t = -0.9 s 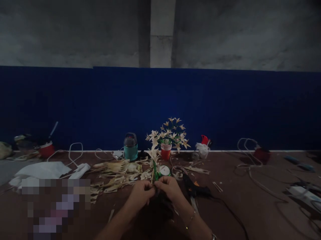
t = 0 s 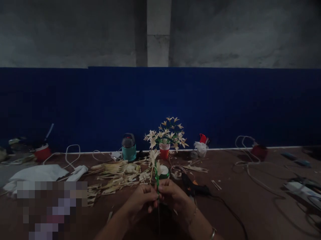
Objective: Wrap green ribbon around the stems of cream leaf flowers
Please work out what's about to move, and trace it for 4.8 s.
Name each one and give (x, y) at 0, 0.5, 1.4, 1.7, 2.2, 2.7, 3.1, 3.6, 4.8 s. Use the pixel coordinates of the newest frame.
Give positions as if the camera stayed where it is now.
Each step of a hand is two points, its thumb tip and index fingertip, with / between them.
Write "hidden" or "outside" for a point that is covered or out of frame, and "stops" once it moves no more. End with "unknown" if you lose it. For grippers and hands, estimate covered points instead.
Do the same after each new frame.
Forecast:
left hand: (159, 195)/(157, 201) (158, 192)/(153, 198) (156, 193)/(153, 197) (159, 195)/(155, 200) (158, 194)/(154, 198) (156, 194)/(153, 197) (156, 194)/(151, 198) (156, 196)/(152, 197) (155, 197)/(151, 200)

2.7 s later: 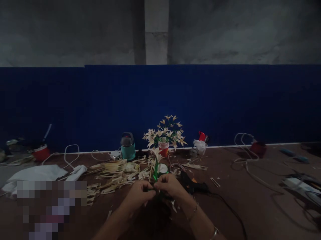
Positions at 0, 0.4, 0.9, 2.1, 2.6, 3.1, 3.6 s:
left hand: (155, 193)/(152, 195) (155, 193)/(150, 196) (155, 195)/(150, 196) (153, 195)/(150, 199) (157, 194)/(155, 198) (154, 195)/(151, 200) (153, 197)/(152, 203)

